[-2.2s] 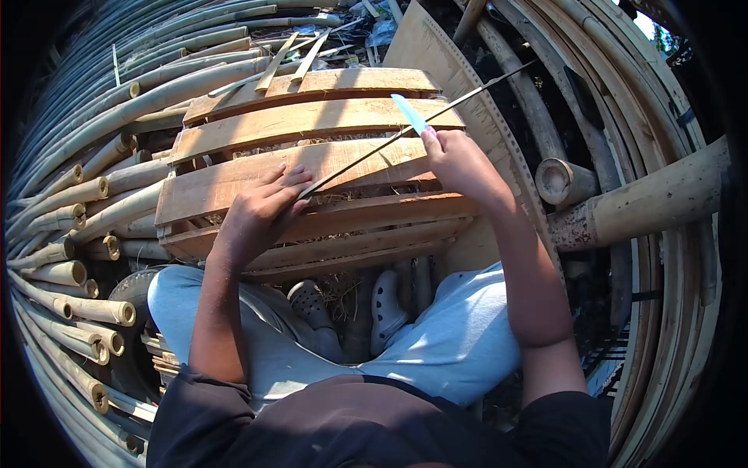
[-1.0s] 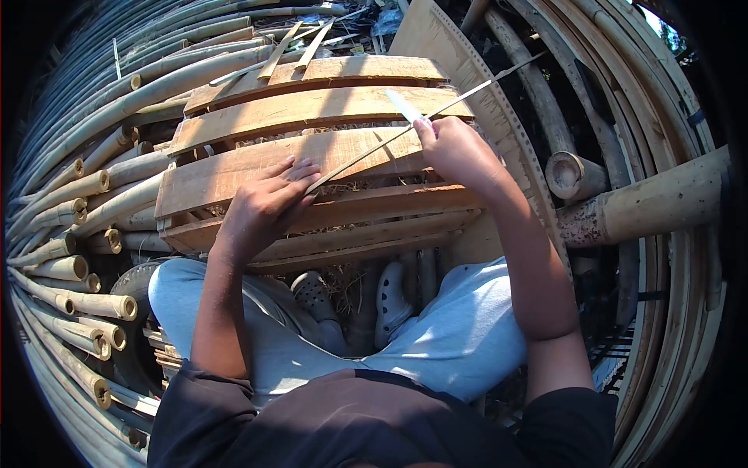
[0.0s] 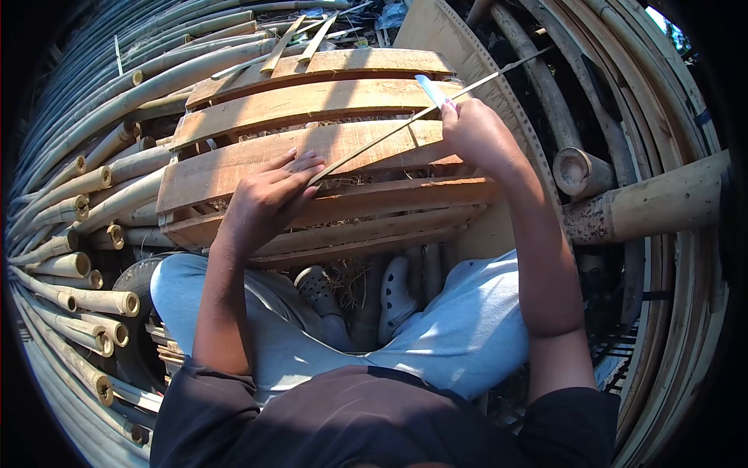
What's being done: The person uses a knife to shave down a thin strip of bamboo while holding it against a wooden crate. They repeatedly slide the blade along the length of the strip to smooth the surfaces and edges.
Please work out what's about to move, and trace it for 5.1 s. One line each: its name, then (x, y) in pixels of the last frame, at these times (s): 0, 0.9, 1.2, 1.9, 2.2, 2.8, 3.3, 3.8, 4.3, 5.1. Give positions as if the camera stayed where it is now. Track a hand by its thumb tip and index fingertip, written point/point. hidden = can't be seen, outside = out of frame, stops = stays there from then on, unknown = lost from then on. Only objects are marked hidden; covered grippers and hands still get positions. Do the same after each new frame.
knife with pink and purple handle: (442, 101) (456, 98) (451, 99) (398, 128) (421, 116) (416, 119) (393, 139) (427, 112) (447, 101) (419, 119)
right hand: (445, 110)/(449, 139) (454, 113)/(462, 136) (443, 114)/(451, 135) (401, 140)/(412, 160) (413, 130)/(428, 153) (415, 130)/(429, 153) (394, 150)/(410, 166) (425, 121)/(437, 142) (448, 110)/(454, 138) (420, 125)/(431, 158)

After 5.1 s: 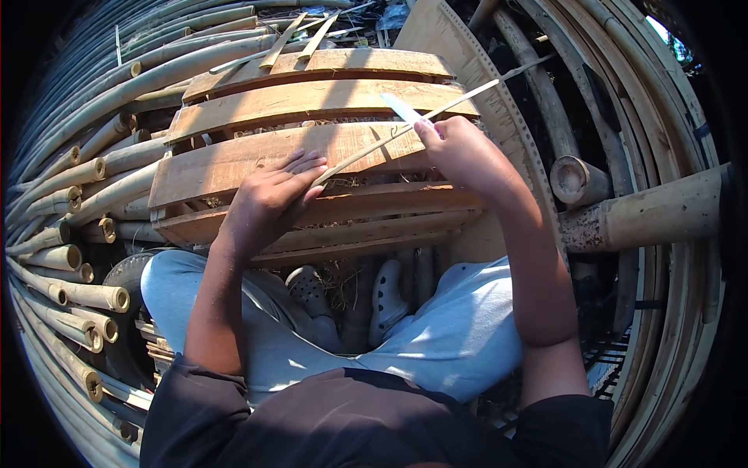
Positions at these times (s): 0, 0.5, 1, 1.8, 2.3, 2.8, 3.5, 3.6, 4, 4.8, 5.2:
knife with pink and purple handle: (418, 122) (393, 139) (440, 115) (395, 137) (414, 129) (417, 117) (451, 100) (411, 120) (366, 149) (386, 125) (420, 113)
left hand: (318, 189)/(323, 166) (315, 187)/(321, 166) (316, 189)/(323, 167) (317, 188)/(323, 168) (316, 187)/(322, 166) (318, 182)/(320, 169) (308, 179)/(311, 174) stops
right hand: (420, 128)/(429, 162) (395, 152)/(410, 169) (440, 124)/(447, 152) (402, 148)/(413, 175) (411, 142)/(422, 164) (415, 128)/(425, 151) (441, 107)/(444, 131) (410, 134)/(418, 153) (367, 166)/(381, 180) (384, 139)/(394, 159) (406, 131)/(416, 153)

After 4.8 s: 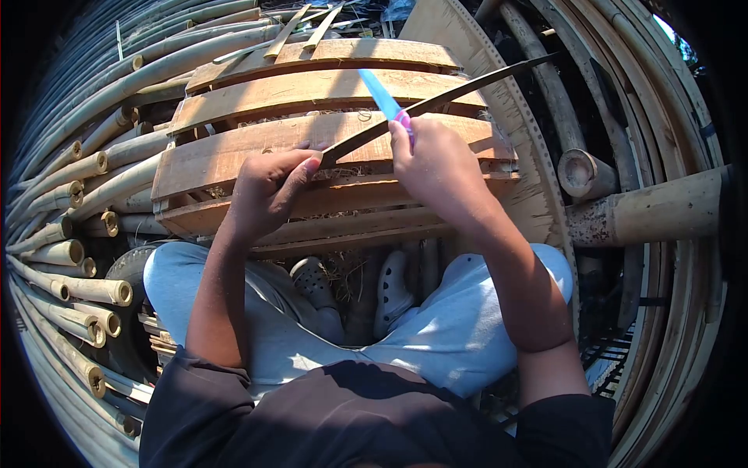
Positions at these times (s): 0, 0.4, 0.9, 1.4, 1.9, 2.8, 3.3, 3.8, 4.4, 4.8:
knife with pink and purple handle: (395, 113) (429, 102) (429, 113) (390, 142) (433, 114) (414, 102) (424, 96) (420, 108) (417, 108) (424, 104)
long thin bamboo strip: (436, 102) (438, 103) (448, 108) (449, 108) (447, 109) (445, 95) (434, 85) (435, 92) (438, 93) (431, 91)
left hand: (313, 164)/(318, 161) (318, 168)/(322, 161) (333, 176)/(335, 157) (334, 182)/(337, 162) (333, 181)/(336, 161) (324, 201)/(349, 150) (312, 168)/(322, 145) (312, 172)/(324, 150) (321, 173)/(326, 154) (320, 170)/(324, 149)
right hand: (393, 128)/(402, 148) (415, 120)/(425, 142) (424, 124)/(436, 146) (394, 157)/(410, 178) (427, 127)/(438, 149) (392, 119)/(401, 145) (431, 102)/(428, 117) (420, 103)/(428, 119) (421, 111)/(426, 137) (430, 104)/(431, 134)

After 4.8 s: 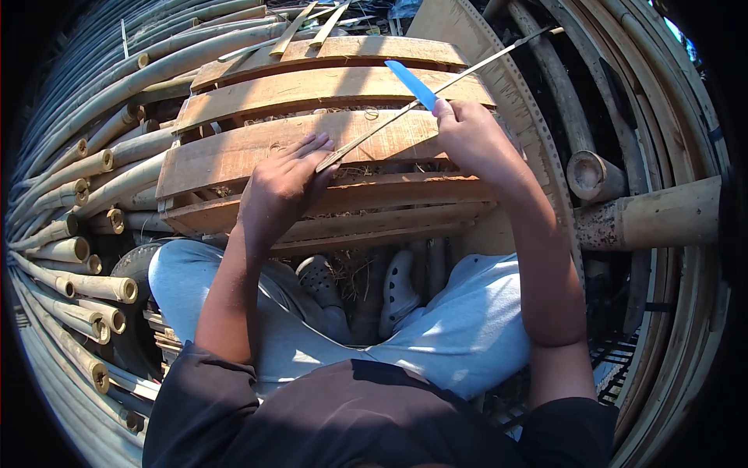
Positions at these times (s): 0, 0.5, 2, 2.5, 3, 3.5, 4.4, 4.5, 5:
knife with pink and purple handle: (432, 103) (444, 93) (428, 99) (429, 109) (410, 124) (401, 128) (399, 129) (440, 95) (407, 123)
right hand: (438, 103)/(439, 134) (443, 97)/(445, 131) (427, 102)/(431, 137) (433, 108)/(436, 142) (413, 125)/(421, 152) (400, 127)/(410, 154) (404, 117)/(413, 149) (443, 96)/(440, 137) (409, 123)/(416, 159)

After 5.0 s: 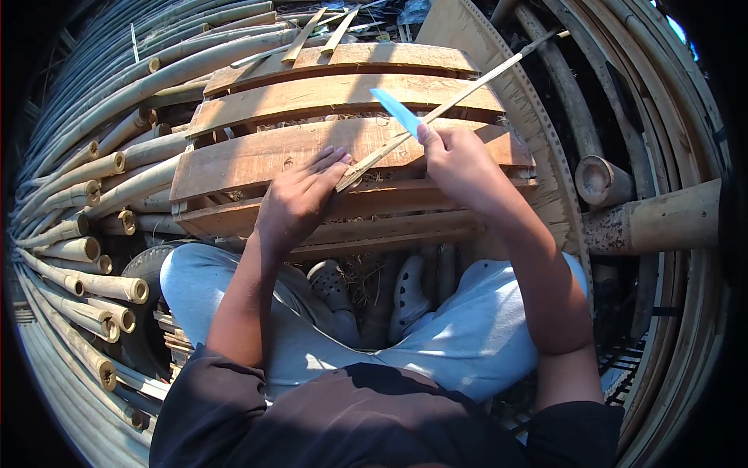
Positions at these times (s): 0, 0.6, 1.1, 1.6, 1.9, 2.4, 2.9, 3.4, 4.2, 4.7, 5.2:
knife with pink and purple handle: (418, 130) (431, 113) (417, 120) (411, 143) (427, 132) (402, 147) (400, 147) (400, 145) (433, 106) (404, 115) (371, 137)
long thin bamboo strip: (452, 102) (452, 101) (451, 100) (457, 105) (457, 106) (454, 106) (455, 107) (456, 105) (443, 102) (434, 96) (435, 98)
left hand: (340, 182)/(345, 161) (343, 181)/(349, 160) (344, 181)/(348, 160) (338, 184)/(351, 163) (339, 187)/(350, 167) (337, 185)/(350, 163) (334, 182)/(350, 160) (333, 181)/(352, 162) (346, 178)/(345, 160) (342, 165)/(344, 159) (342, 168)/(342, 161)
right hand: (421, 130)/(427, 166) (432, 117)/(432, 147) (419, 121)/(423, 154) (416, 144)/(430, 173) (433, 130)/(442, 159) (408, 139)/(419, 165) (401, 148)/(419, 174) (406, 146)/(418, 175) (436, 110)/(433, 140) (411, 113)/(415, 142) (374, 141)/(383, 162)

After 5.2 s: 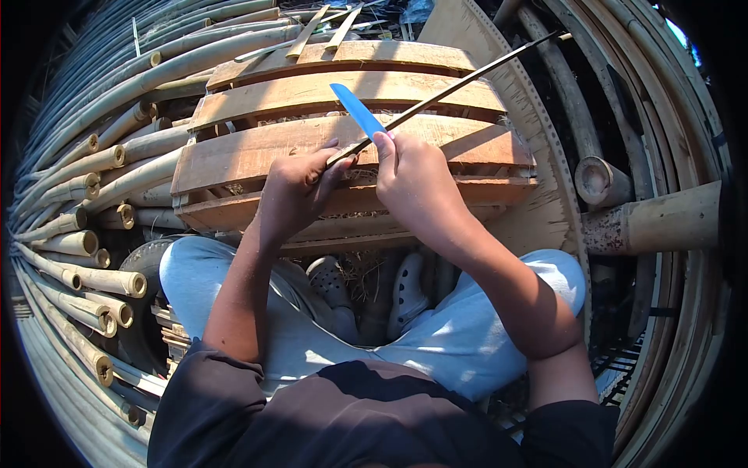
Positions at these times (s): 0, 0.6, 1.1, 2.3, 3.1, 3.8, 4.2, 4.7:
knife with pink and purple handle: (376, 132) (430, 107) (473, 97) (452, 97) (466, 156) (480, 139) (439, 168) (512, 140)
long thin bamboo strip: (439, 96) (437, 96) (425, 101) (425, 111) (392, 102) (395, 104) (398, 104) (402, 105)
left hand: (346, 163)/(346, 156) (347, 163)/(345, 158) (278, 191)/(285, 183) (262, 137)/(263, 118) (299, 138)/(298, 127) (301, 143)/(299, 131) (307, 143)/(304, 132) (311, 144)/(307, 134)
right hand: (379, 137)/(386, 158) (435, 110)/(438, 138) (470, 111)/(476, 80) (450, 106)/(455, 102) (482, 171)/(480, 177) (480, 146)/(495, 164) (447, 182)/(460, 194) (523, 154)/(530, 173)

